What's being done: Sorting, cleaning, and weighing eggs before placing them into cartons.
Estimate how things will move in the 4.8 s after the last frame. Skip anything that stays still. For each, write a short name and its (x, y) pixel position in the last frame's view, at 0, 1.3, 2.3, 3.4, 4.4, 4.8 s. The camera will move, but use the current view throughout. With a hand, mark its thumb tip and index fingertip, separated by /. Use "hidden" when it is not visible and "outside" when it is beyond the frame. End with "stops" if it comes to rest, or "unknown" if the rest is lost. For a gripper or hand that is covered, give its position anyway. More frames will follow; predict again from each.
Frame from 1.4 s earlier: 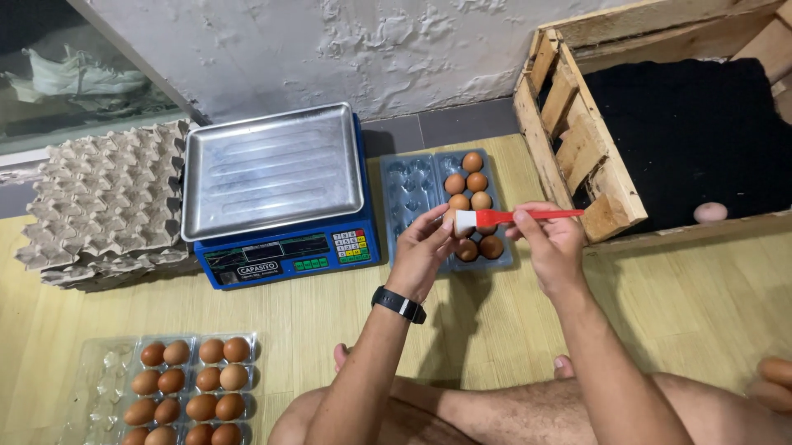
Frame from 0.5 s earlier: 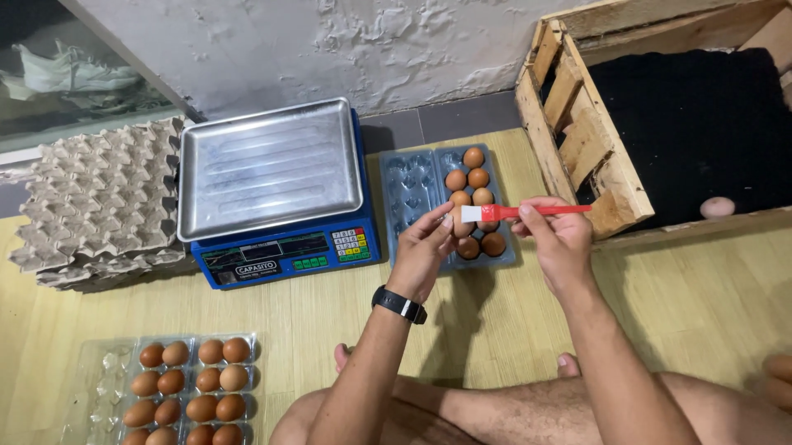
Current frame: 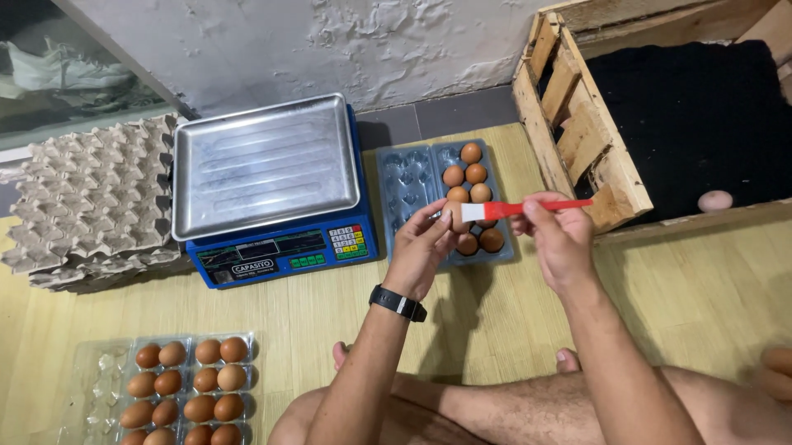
left hand: (447, 211)/(445, 199) (450, 216)/(441, 202) (456, 219)/(445, 202) (459, 217)/(450, 201) (466, 220)/(455, 202) (461, 215)/(454, 197)

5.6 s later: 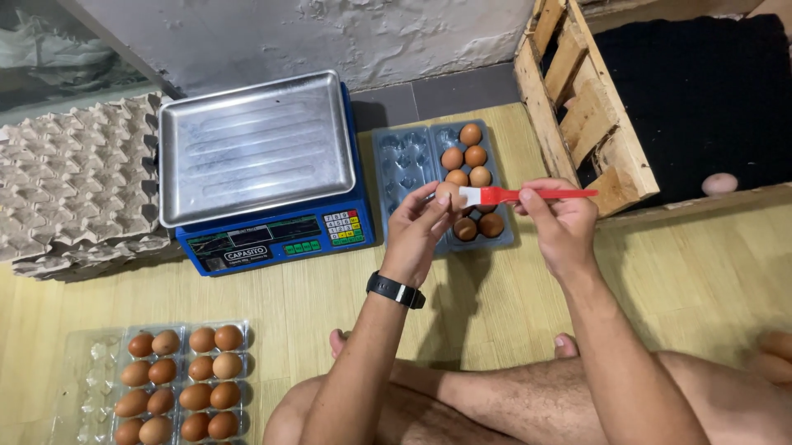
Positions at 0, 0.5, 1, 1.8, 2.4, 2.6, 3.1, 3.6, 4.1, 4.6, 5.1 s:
left hand: (447, 195)/(438, 182) (449, 198)/(436, 188) (457, 200)/(440, 184) (463, 202)/(449, 184) (465, 207)/(450, 188) (467, 207)/(451, 189) (463, 202)/(451, 187) (463, 202)/(452, 184) (450, 196)/(455, 186) (453, 201)/(454, 190) (443, 199)/(453, 194)
right hand: (524, 192)/(527, 184) (520, 192)/(522, 186) (524, 192)/(528, 185) (528, 190)/(529, 183) (531, 188)/(534, 182) (539, 185)/(539, 178) (528, 189)/(530, 182) stops

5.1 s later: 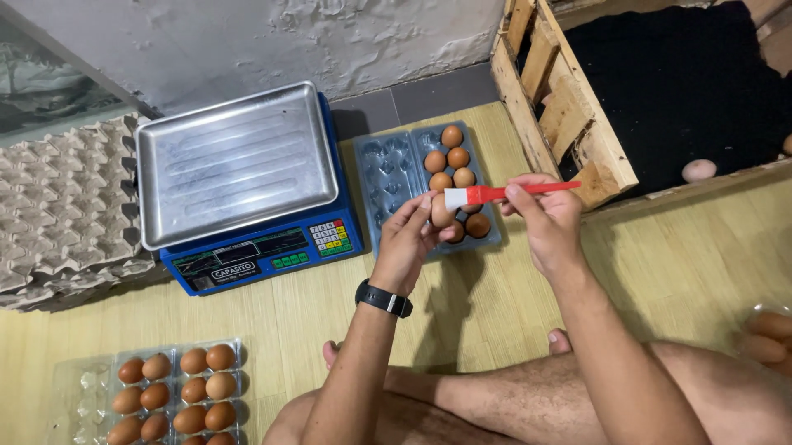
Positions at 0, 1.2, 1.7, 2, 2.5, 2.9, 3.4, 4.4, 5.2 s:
left hand: (425, 203)/(435, 197) (440, 207)/(424, 192) (449, 216)/(421, 200) (451, 219)/(421, 201) (451, 219)/(421, 202) (451, 219)/(419, 201) (446, 208)/(422, 192) (436, 203)/(429, 195) (439, 203)/(428, 190)

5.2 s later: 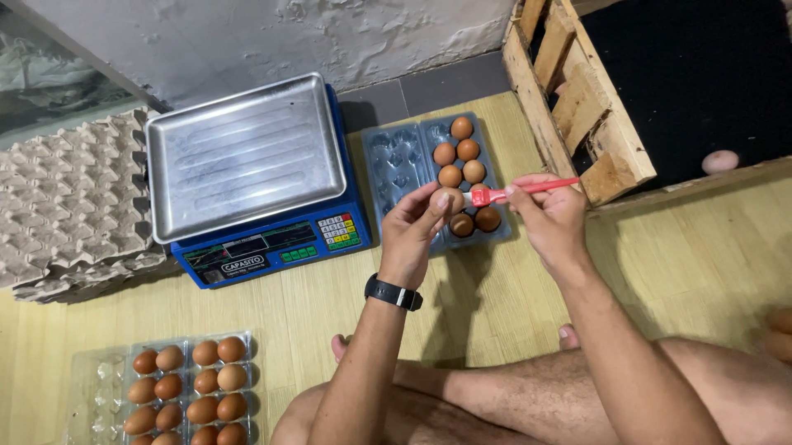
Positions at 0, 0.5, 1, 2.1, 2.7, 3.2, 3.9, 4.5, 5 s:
red brush with white bristles: (514, 192) (510, 189) (516, 186) (517, 188) (516, 191) (516, 194) (485, 228) (459, 291) (472, 289)
light brown egg: (448, 201) (442, 201) (447, 200) (447, 205) (450, 207) (453, 208) (420, 138) (437, 133) (439, 129)
left hand: (446, 197)/(435, 184) (444, 199)/(434, 180) (452, 206)/(433, 182) (463, 208)/(442, 188) (465, 213)/(439, 187) (467, 211)/(442, 186) (439, 137)/(415, 124) (444, 137)/(435, 123) (449, 130)/(434, 118)
right hand: (510, 189)/(515, 181) (509, 185)/(517, 178) (520, 181)/(526, 174) (521, 182)/(528, 175) (518, 185)/(525, 177) (510, 193)/(516, 187) (490, 223)/(486, 220) (466, 286)/(462, 281) (500, 279)/(517, 285)

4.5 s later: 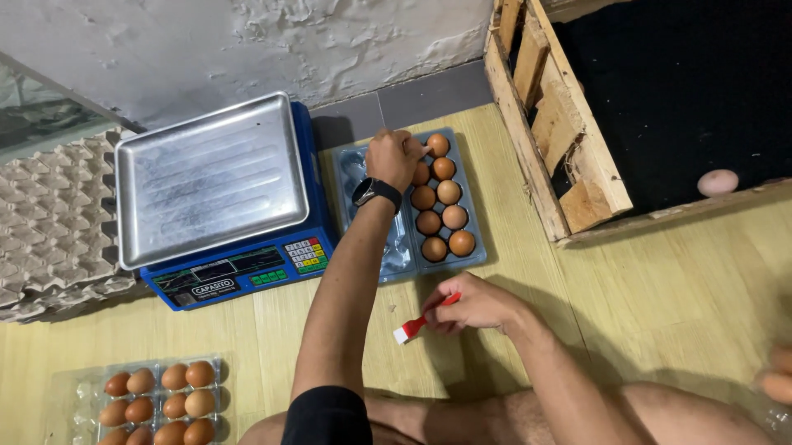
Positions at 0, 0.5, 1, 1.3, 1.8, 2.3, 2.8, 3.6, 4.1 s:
red brush with white bristles: (427, 318) (443, 314) stops
left hand: (418, 154)/(410, 139) (422, 147)/(406, 134) (360, 279)/(359, 271) (359, 269)/(351, 263) (363, 271)/(351, 265) (366, 271)/(351, 258) (397, 268)/(396, 273) (395, 268)/(399, 264) (373, 272)/(364, 252)
right hand: (426, 318)/(425, 311) (465, 308)/(485, 313) (476, 259)/(480, 240) (476, 256)/(479, 242) (473, 256)/(471, 252) (471, 243)/(471, 245) (471, 242)/(472, 243) (469, 235)/(468, 241) (464, 241)/(465, 242)

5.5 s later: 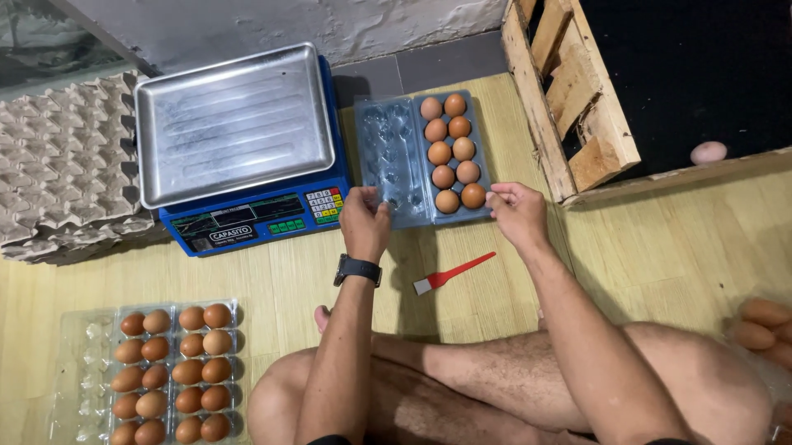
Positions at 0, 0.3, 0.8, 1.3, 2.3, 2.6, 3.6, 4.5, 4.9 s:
light brown egg: (431, 109) (435, 114) (436, 124) (434, 121) (436, 126) (435, 125) (416, 134) outside outside
clear plastic carton of brown eggs: (426, 159) (429, 165) (432, 174) (431, 169) (434, 175) (434, 174) (426, 196) outside outside
left hand: (385, 205)/(376, 192) (390, 214)/(383, 204) (399, 210)/(382, 179) (404, 211)/(388, 172) (417, 196)/(393, 174) (420, 208)/(396, 175) (391, 239)/(366, 197) outside outside
right hand: (490, 196)/(491, 188) (491, 207)/(496, 193) (495, 201)/(495, 195) (487, 166)/(497, 158) (481, 176)/(483, 173) (481, 170)/(481, 170) (486, 181)/(485, 182) outside outside

